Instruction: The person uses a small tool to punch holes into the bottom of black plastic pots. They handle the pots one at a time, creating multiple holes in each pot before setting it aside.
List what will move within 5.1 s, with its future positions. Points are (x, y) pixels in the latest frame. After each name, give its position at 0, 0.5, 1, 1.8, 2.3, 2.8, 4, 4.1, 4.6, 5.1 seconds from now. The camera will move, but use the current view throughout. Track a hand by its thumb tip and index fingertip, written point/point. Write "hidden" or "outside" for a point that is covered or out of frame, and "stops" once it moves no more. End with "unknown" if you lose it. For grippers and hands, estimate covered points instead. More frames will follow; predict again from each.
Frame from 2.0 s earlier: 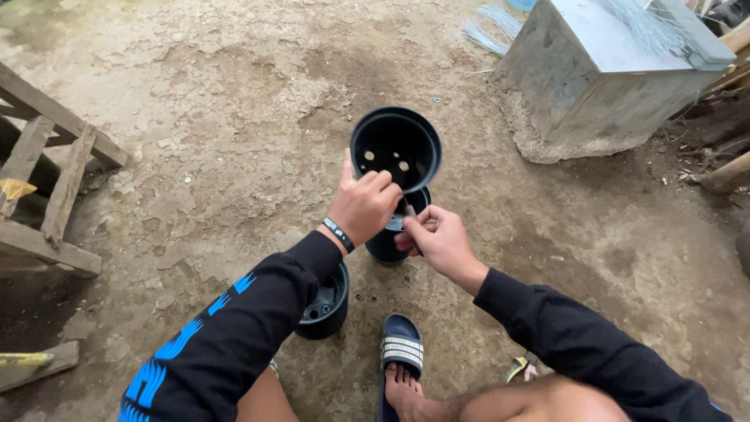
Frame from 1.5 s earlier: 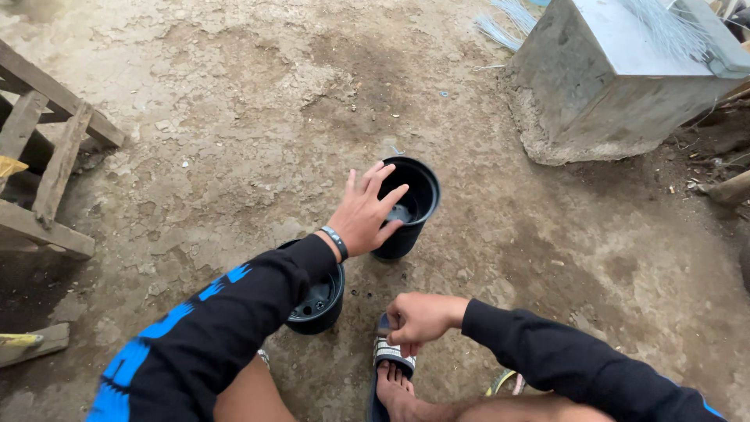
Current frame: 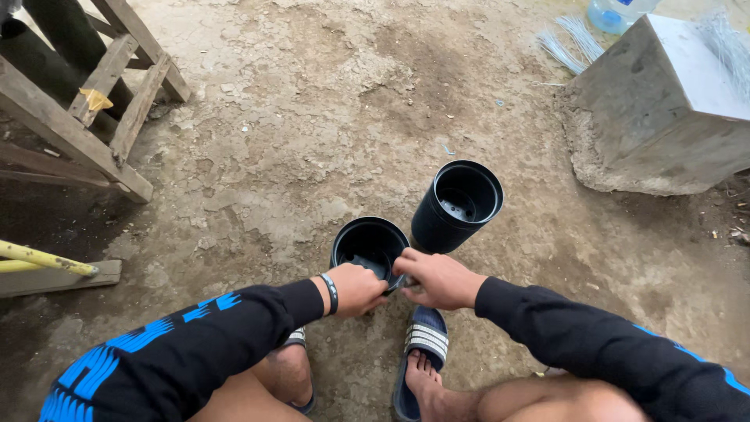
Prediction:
black plastic pot: (370, 252) (374, 258) (375, 258) (374, 255) (383, 234) (386, 224) (377, 169) (379, 161) (384, 154) (377, 149)
small hole-punching tool: (398, 282) (395, 288) (399, 289) (405, 284) (440, 216) (414, 216) (411, 211) stops
left hand: (381, 303)/(373, 295) (349, 295)/(349, 295) (354, 292)/(354, 292) (356, 299)/(354, 292) (377, 222)/(376, 211) (389, 201)/(382, 193) (395, 202)/(392, 198) (397, 205)/(391, 203) (400, 205)/(395, 206) (393, 205)/(393, 199)
right hand: (408, 294)/(400, 275) (408, 295)/(394, 287) (405, 296)/(399, 289) (407, 293)/(397, 283) (421, 217)/(423, 191) (411, 213)/(406, 176) (404, 209)/(403, 191) (405, 207)/(404, 192) (408, 204)/(411, 193) (400, 203)/(413, 198)

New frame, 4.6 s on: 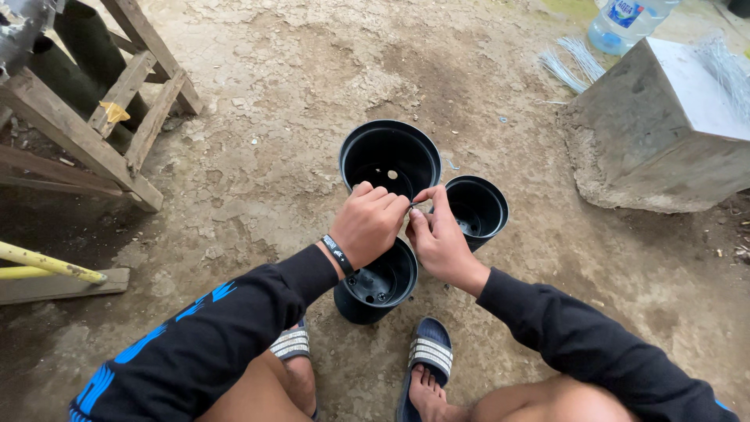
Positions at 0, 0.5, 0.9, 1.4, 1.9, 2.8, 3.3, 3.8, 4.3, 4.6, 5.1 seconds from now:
black plastic pot: (390, 165) (383, 160) (381, 163) (373, 169) (359, 192) (394, 223) (404, 228) (405, 225) (388, 183) (391, 200) (394, 204)
small hole-punching tool: (420, 217) (417, 215) (415, 212) (412, 207) (425, 215) (455, 222) (462, 226) (476, 211) (444, 213) (435, 213) (433, 215)
left hand: (405, 214)/(400, 215) (398, 214)/(397, 209) (393, 211)/(392, 211) (389, 210)/(387, 209) (376, 200)/(372, 196) (342, 203)/(360, 191) (354, 212)/(360, 212) (371, 226)/(374, 219) (403, 215)/(399, 209) stops
right hand: (412, 213)/(415, 203) (405, 213)/(417, 208) (410, 213)/(418, 211) (408, 213)/(416, 213) (410, 222)/(415, 201) (444, 228)/(440, 226) (454, 234)/(448, 232) (470, 221)/(465, 195) (432, 223)/(432, 196) (433, 217)/(427, 187) (430, 221)/(426, 190)

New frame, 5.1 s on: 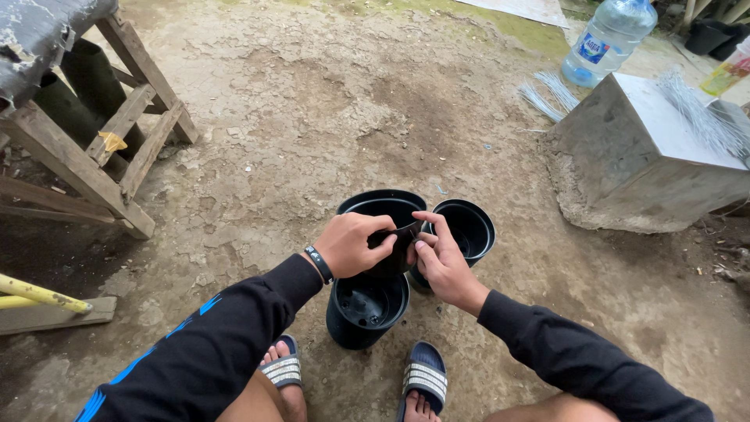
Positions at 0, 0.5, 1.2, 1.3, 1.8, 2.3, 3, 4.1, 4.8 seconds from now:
black plastic pot: (383, 229) (381, 226) (375, 207) (373, 200) (375, 189) (376, 187) (363, 183) (362, 196) (409, 232)
small hole-punching tool: (421, 239) (415, 239) (412, 238) (411, 238) (414, 239) (414, 236) (401, 232) (400, 233) (442, 252)
left hand: (394, 239)/(391, 232) (397, 236)/(385, 233) (393, 240)/(383, 236) (392, 240)/(384, 238) (397, 242)/(384, 244) (398, 239)/(388, 241) (380, 235)/(372, 239) (390, 231)/(379, 233) (423, 260)/(413, 253)
right hand: (418, 245)/(414, 215) (411, 246)/(408, 216) (409, 245)/(404, 222) (409, 245)/(404, 225) (407, 239)/(406, 226) (409, 235)/(410, 224) (399, 233)/(399, 226) (399, 237)/(402, 253) (432, 257)/(432, 247)

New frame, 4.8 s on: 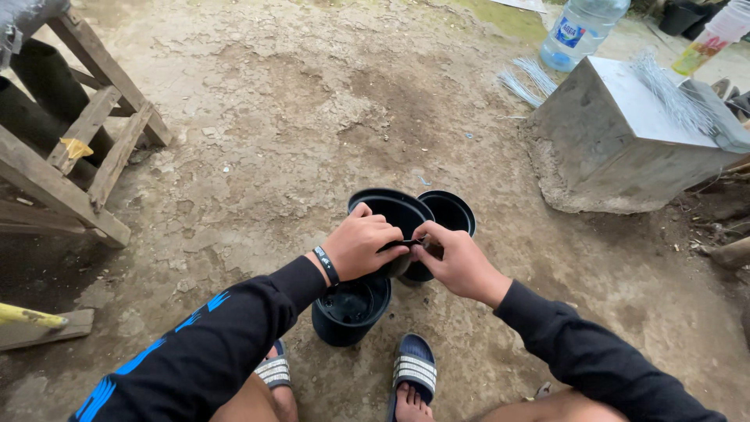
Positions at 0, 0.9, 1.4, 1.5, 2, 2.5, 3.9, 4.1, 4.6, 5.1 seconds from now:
black plastic pot: (390, 225) (374, 186) (375, 180) (376, 180) (382, 184) (378, 193) stops
small hole-punching tool: (424, 244) (418, 237) (413, 226) (414, 225) (421, 229) (414, 217) (404, 221) stops
left hand: (406, 253)/(396, 246) (367, 225)/(362, 217) (375, 230)/(373, 224) (375, 230)/(374, 225) (380, 233)/(379, 224) (383, 213)/(376, 210) stops
right hand: (415, 249)/(415, 239) (401, 240)/(403, 208) (394, 224)/(399, 217) (395, 225)/(400, 218) (402, 226)/(407, 221) (409, 227)/(408, 189) (396, 224)/(393, 195) (397, 223)/(393, 194) (397, 223)/(393, 193) (395, 220)/(393, 199)

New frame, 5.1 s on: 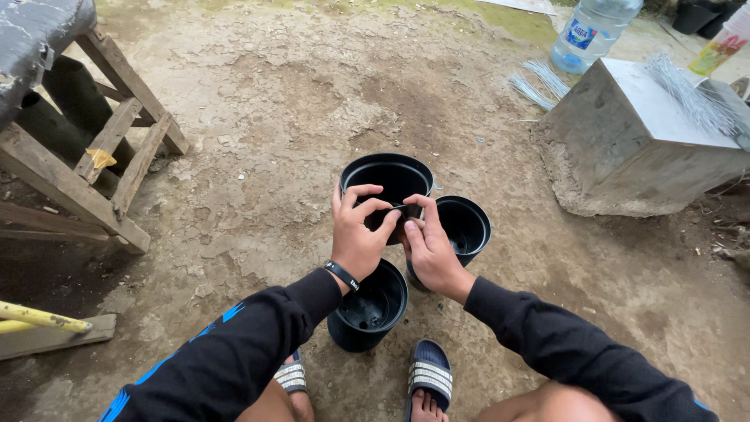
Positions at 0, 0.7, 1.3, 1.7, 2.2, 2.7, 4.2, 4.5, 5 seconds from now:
black plastic pot: (386, 196) (392, 166) (427, 164) (484, 185) (477, 184) (458, 224) stops
black plastic pot: (370, 298) (370, 298) (370, 298) (370, 298) (370, 298) (370, 298) (375, 252) (375, 238) (378, 237)
small hole-punching tool: (415, 224) (411, 220) (436, 217) (482, 230) (488, 269) hidden (411, 234) (403, 228) (397, 230)
left hand: (395, 214)/(390, 212) (399, 212)/(399, 209) (426, 207)/(426, 204) (478, 220)/(473, 217) (472, 215)/(465, 212) (429, 264)/(418, 239) (373, 257)/(365, 241) (367, 233)/(366, 223) (378, 227)/(374, 219)
right hand: (407, 224)/(404, 204) (407, 215)/(411, 210) (441, 217)/(431, 225) (483, 232)/(483, 240) (489, 269)/(493, 274) (450, 347)/(459, 349) (397, 235)/(400, 234) (401, 222)/(392, 206) (391, 232)/(391, 205)

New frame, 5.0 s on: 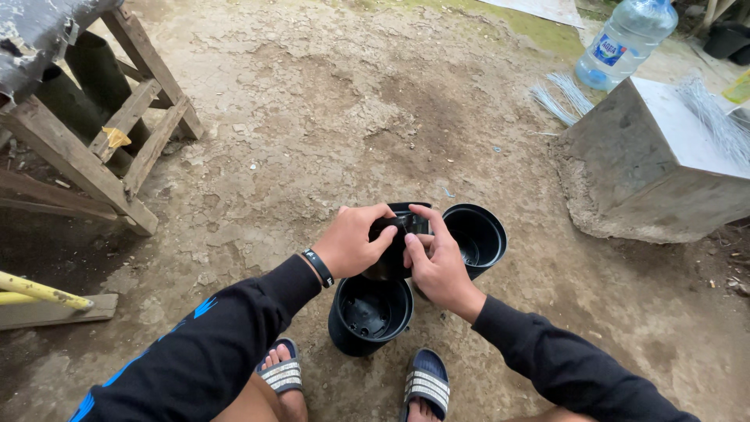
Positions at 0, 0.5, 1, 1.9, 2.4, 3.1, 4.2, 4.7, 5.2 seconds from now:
black plastic pot: (393, 241) (389, 240) (380, 204) (382, 162) (370, 176) (383, 227) (409, 264) (410, 266) (397, 241)
small hole-punching tool: (414, 237) (413, 238) (417, 237) (417, 231) (407, 228) (433, 232) (459, 257) (461, 258) (478, 244)
left hand: (394, 232)/(391, 224) (395, 228)/(391, 224) (397, 227)/(391, 225) (397, 223)/(392, 223) (394, 220)/(383, 220) (394, 230)/(391, 223) (358, 246)/(371, 234) (359, 252)/(368, 247) (369, 242)/(373, 234)
right hand: (408, 238)/(409, 210) (406, 241)/(406, 209) (406, 236)/(406, 214) (411, 239)/(430, 211) (407, 239)/(413, 240) (421, 238)/(425, 224) (446, 266)/(445, 264) (450, 267)/(448, 265) (459, 249)/(464, 219)

